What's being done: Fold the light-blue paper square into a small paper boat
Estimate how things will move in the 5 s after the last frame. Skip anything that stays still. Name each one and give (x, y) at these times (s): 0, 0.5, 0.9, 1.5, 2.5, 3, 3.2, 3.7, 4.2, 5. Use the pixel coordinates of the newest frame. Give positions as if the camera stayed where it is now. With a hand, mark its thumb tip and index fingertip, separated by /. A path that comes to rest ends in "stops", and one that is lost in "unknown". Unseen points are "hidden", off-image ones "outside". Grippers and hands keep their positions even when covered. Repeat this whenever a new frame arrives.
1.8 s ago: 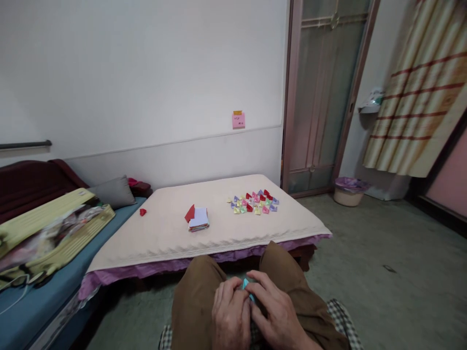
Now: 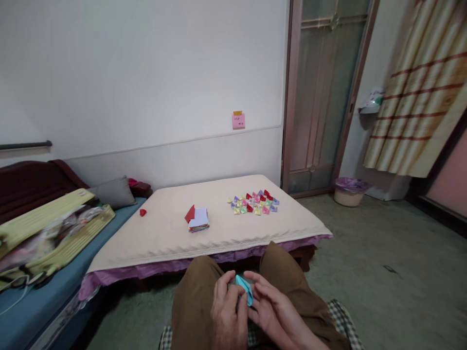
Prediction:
light-blue folded paper: (244, 289) (244, 288) (242, 288) (244, 292) (242, 292) (244, 293) (244, 294) (246, 296) (247, 295) (246, 302)
left hand: (240, 293)/(247, 295) (241, 294)/(244, 284) (240, 293)/(245, 289) (240, 294)/(249, 295) (237, 298)/(241, 284) (242, 301)/(245, 285) (242, 302)/(245, 284) (241, 296)/(240, 279) (245, 296)/(242, 281) (242, 293)/(238, 281)
right hand: (257, 285)/(250, 274) (254, 289)/(247, 280) (253, 293)/(247, 282) (249, 300)/(247, 283) (251, 306)/(243, 286) (254, 297)/(245, 295) (254, 297)/(246, 296) (255, 296)/(248, 298) (256, 292)/(248, 296) (253, 297)/(243, 297)

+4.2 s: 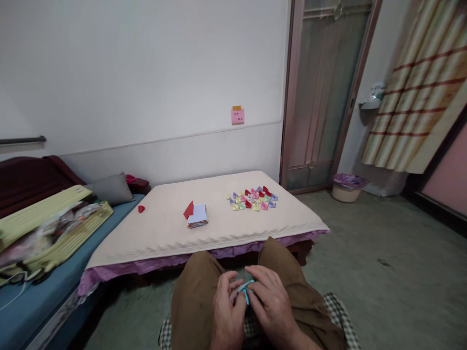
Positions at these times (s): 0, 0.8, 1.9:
right hand: (254, 287)/(246, 291) (251, 292)/(241, 292) (249, 296)/(241, 288)

